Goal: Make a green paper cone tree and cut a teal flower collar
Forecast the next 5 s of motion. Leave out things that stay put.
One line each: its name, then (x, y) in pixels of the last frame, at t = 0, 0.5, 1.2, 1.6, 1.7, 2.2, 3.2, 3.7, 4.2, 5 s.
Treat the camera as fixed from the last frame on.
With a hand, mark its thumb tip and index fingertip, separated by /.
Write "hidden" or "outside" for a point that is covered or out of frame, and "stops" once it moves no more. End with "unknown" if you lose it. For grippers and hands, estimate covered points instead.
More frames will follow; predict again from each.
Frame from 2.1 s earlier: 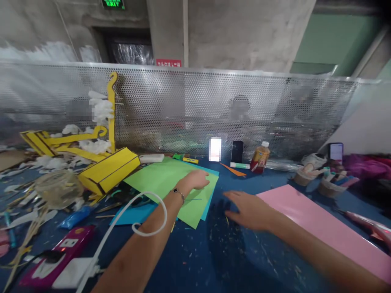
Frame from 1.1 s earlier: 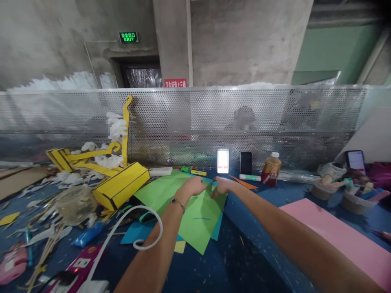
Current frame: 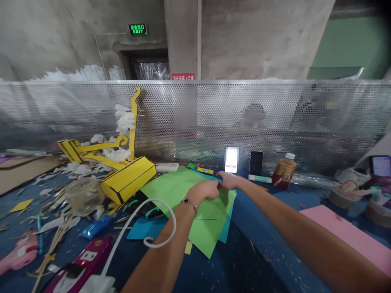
green paper sheet: (191, 203) (200, 218) (291, 255) (297, 251) (282, 252) (278, 249) (276, 271) (278, 277) (292, 281) (283, 259)
left hand: (221, 194)/(219, 190) (214, 176)/(211, 168) (230, 176)/(228, 177) (230, 167)/(229, 171) (228, 170)/(225, 173) (230, 181)/(226, 184) (235, 201)/(232, 199) (230, 209)/(233, 206) (231, 200)/(235, 200) (230, 208)/(233, 204)

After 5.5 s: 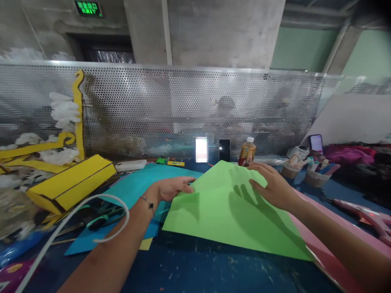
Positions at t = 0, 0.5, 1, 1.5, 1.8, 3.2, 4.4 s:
green paper sheet: (229, 208) (236, 219) (241, 232) (245, 233) (247, 234) (213, 246) (211, 234)
left hand: (195, 192)/(205, 185) (199, 216)/(211, 197) (199, 223)/(211, 200) (194, 220)/(207, 201) (193, 223)/(206, 205) (199, 265)/(205, 238) (211, 254)/(212, 230)
right hand: (251, 178)/(246, 169) (234, 201)/(225, 180) (227, 211)/(221, 182) (228, 215)/(222, 203) (229, 236)/(216, 217) (230, 222)/(209, 219) (225, 237)/(213, 211)

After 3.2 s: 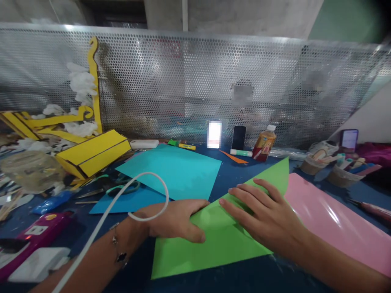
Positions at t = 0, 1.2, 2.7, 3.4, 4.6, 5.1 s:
green paper sheet: (223, 228) (221, 217) (229, 196) (229, 215) (224, 214) (222, 213)
left hand: (209, 243)/(215, 219) (223, 236)/(222, 213) (243, 225)/(222, 192) (212, 261)/(247, 247) (227, 267)/(238, 249) (234, 263)/(241, 241)
right hand: (242, 209)/(221, 202) (235, 222)/(225, 196) (235, 187)/(238, 166) (228, 204)/(223, 182) (238, 215)/(235, 211) (236, 217)/(232, 208)

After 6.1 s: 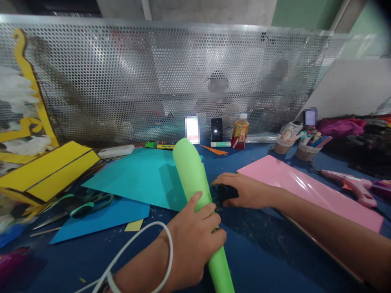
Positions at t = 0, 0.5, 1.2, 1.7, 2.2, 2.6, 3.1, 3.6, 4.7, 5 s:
green paper sheet: (201, 208) (196, 208) (196, 205) (195, 203) (196, 203) (196, 211) (194, 210) (195, 211) stops
pink hot glue gun: (351, 182) (351, 182) (351, 182) (351, 181) (378, 158) (281, 167) (231, 176) (222, 178) (223, 181) (223, 181)
left hand: (213, 253)/(216, 239) (196, 259)/(212, 232) (208, 241)/(214, 232) (209, 242)/(215, 231) (202, 253)/(215, 230) (184, 245)/(212, 234) (175, 246)/(210, 234) (179, 246)/(211, 236) stops
right hand: (226, 204)/(210, 185) (224, 206)/(212, 190) (332, 152)/(338, 157) (338, 184)/(347, 193) (351, 169)/(372, 176) (277, 188)/(278, 184) (230, 188)/(225, 190) (218, 185)/(219, 191) (219, 189)/(213, 186) (220, 189)/(215, 188)

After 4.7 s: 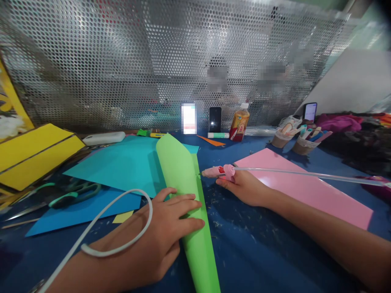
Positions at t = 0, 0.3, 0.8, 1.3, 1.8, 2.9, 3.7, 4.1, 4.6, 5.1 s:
pink hot glue gun: (220, 173) (220, 173) (221, 176) (223, 176) (223, 179) (226, 182) (228, 186) (227, 190) (228, 193) (230, 197)
right hand: (216, 181)/(209, 178) (217, 181)/(211, 180) (218, 185)/(209, 178) (219, 185)/(208, 179) (220, 188)/(207, 182) (224, 196)/(209, 189) (226, 199)/(213, 197) (226, 204)/(210, 200) (230, 209)/(211, 204) (232, 214)/(219, 216)

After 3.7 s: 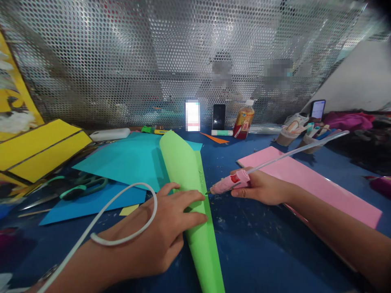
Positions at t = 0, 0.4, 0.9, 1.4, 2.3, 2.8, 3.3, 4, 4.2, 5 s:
green paper sheet: (193, 203) (193, 204) (193, 203) (193, 203) (193, 202) (192, 194) (192, 195) (191, 198) (190, 199) (193, 208)
pink hot glue gun: (232, 182) (231, 186) (232, 190) (233, 194) (236, 205) (233, 206) (234, 207) (237, 210) (236, 210) (237, 215)
left hand: (179, 231)/(209, 222) (180, 230)/(207, 221) (180, 228)/(204, 224) (181, 228)/(204, 224) (180, 229)/(203, 225) (175, 227)/(203, 220) (174, 225)/(204, 218) (182, 234)/(202, 224) (182, 233)/(202, 225) (180, 231)/(199, 226)
right hand: (230, 195)/(217, 194) (230, 201)/(213, 196) (234, 205)/(215, 200) (236, 210)/(223, 212) (240, 222)/(231, 220) (246, 233)/(229, 228) (246, 232)/(230, 224) (243, 229)/(225, 225) (241, 226)/(225, 222) (243, 235)/(225, 234)

